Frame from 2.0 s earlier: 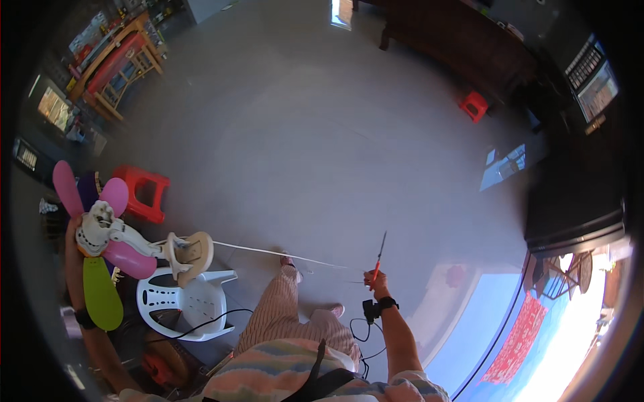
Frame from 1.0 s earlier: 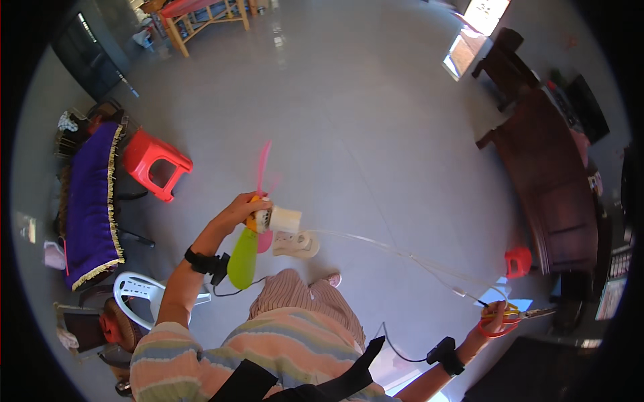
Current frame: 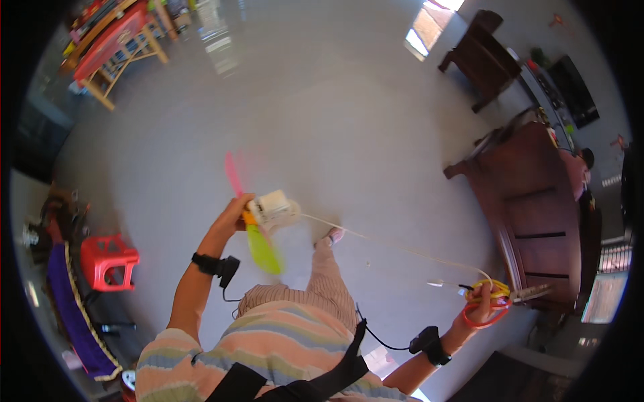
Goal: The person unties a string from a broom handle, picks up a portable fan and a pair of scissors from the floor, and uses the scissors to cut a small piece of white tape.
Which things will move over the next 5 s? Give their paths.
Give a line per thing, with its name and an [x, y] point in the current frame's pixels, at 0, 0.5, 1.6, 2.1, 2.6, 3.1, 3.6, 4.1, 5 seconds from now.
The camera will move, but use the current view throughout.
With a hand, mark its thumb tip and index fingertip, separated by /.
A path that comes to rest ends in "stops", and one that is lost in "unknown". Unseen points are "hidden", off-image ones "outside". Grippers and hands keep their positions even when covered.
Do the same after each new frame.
small clip fan with pink and green blades: [264, 211] [276, 130] [344, 20] [360, 1] outside outside outside outside outside
scissors with red and yellow handles: [505, 297] [504, 103] [445, 12] [446, 8] outside outside outside outside outside
left hand: [252, 196]/[259, 207] [265, 113]/[261, 122] [338, 12]/[330, 17] outside outside outside outside outside outside
right hand: [491, 285]/[489, 290] [486, 102]/[485, 104] [435, 12]/[436, 13] [438, 7]/[439, 9] outside outside outside outside outside

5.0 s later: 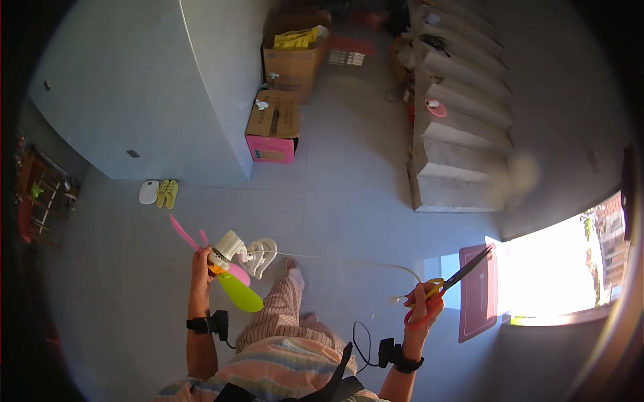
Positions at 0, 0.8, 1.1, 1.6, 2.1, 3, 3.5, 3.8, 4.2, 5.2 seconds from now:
small clip fan with pink and green blades: [225, 257] [259, 126] [268, 103] [279, 87] [274, 83] [259, 105] [262, 102] [264, 110] [270, 95] [280, 96]
scissors with red and yellow handles: [442, 287] [419, 64] [401, 38] [398, 43] [365, 13] [284, 48] [284, 67] [324, 97] [376, 165] [373, 174]
left hand: [207, 248]/[209, 250] [242, 130]/[245, 138] [252, 110]/[252, 119] [264, 93]/[264, 102] [261, 88]/[266, 95] [246, 111]/[253, 119] [251, 104]/[251, 112] [254, 108]/[254, 118] [263, 98]/[258, 102] [274, 181]/[266, 182]
right hand: [421, 287]/[418, 293] [403, 66]/[404, 72] [388, 42]/[389, 46] [386, 47]/[388, 50] [356, 18]/[356, 21] [281, 53]/[283, 56] [287, 70]/[287, 66] [322, 102]/[323, 101] [372, 168]/[373, 172] [365, 174]/[368, 182]

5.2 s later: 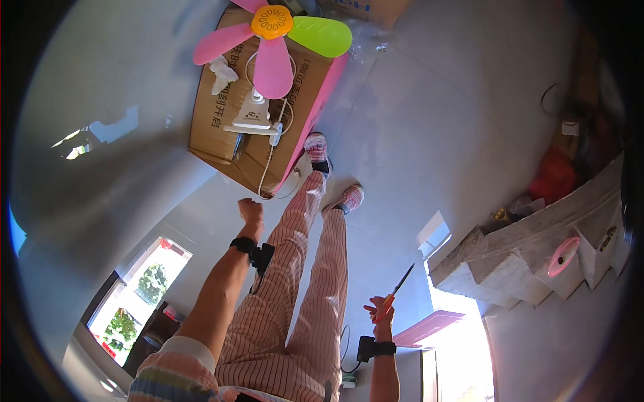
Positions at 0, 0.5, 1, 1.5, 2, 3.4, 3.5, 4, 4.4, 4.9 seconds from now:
scissors with red and yellow handles: [390, 296] [395, 292] [396, 297] [395, 300] [414, 317] [438, 313] [465, 297] [505, 294] [582, 252] [592, 249]
left hand: [260, 205]/[250, 198] [253, 218]/[252, 225] [166, 162]/[167, 148] [199, 187]/[194, 184] [198, 246]/[203, 241] [243, 184]/[253, 183] [251, 167]/[268, 164] [328, 216]/[329, 210] [465, 209]/[450, 192] [497, 60]/[477, 65]
right hand: [376, 298]/[376, 299] [379, 293]/[378, 294] [383, 298]/[380, 297] [382, 303]/[378, 302] [402, 319]/[401, 324] [430, 314]/[418, 324] [456, 305]/[444, 310] [508, 296]/[494, 303] [579, 255]/[571, 259] [590, 248]/[583, 256]

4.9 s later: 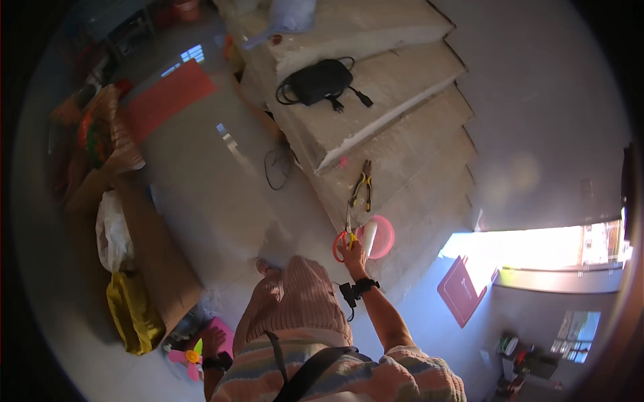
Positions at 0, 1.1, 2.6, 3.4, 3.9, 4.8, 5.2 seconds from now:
scissors with red and yellow handles: [348, 231] [250, 228] [320, 316] [390, 364] [439, 360] [469, 363] [489, 349]
small pink scrap: [343, 162] [338, 159] [380, 320] [433, 372] [467, 368] [488, 370] [500, 354]
left hand: [212, 329]/[216, 327] [254, 232]/[253, 238] [312, 327]/[305, 312] [386, 370]/[385, 359] [436, 363]/[438, 355] [467, 367]/[467, 361] [488, 352]/[488, 346]
right hand: [338, 247]/[348, 246] [333, 165]/[337, 174] [352, 324]/[366, 317] [412, 373]/[421, 369] [450, 371]/[457, 368] [480, 373]/[482, 371] [494, 357]/[496, 356]

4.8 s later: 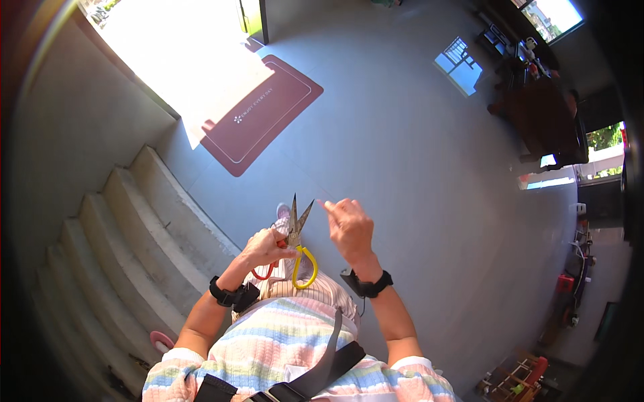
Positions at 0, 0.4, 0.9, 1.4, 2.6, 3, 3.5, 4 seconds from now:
scissors with red and yellow handles: [294, 239] [293, 142] [292, 64] [246, 77] outside outside outside outside
small pink scrap: [321, 203] [316, 110] [357, 39] [363, 22] [405, 18] [409, 11] outside outside
left hand: [296, 256]/[283, 252] [294, 154]/[278, 155] [298, 69]/[288, 75] [250, 76]/[248, 82] outside outside outside outside
right hand: [331, 213]/[328, 205] [326, 115]/[325, 107] [360, 39]/[357, 39] [367, 22]/[366, 24] [404, 19]/[406, 23] [407, 13]/[409, 16] outside/[420, 1] outside

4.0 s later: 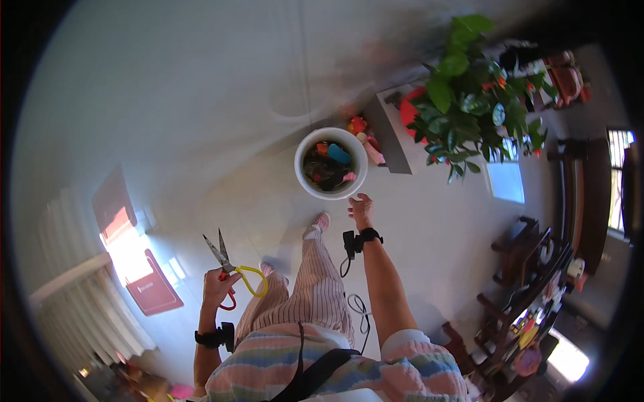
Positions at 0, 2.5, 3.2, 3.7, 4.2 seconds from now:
scissors with red and yellow handles: [227, 267] [180, 357] [171, 376] [164, 383] [169, 391]
left hand: [240, 276]/[235, 277] [171, 351]/[175, 349] [167, 373]/[170, 372] [161, 381]/[164, 381] [165, 388]/[166, 388]
right hand: [351, 198]/[350, 201] [164, 195]/[170, 193] [136, 319]/[138, 317] [130, 289]/[130, 286] [140, 347]/[140, 345]

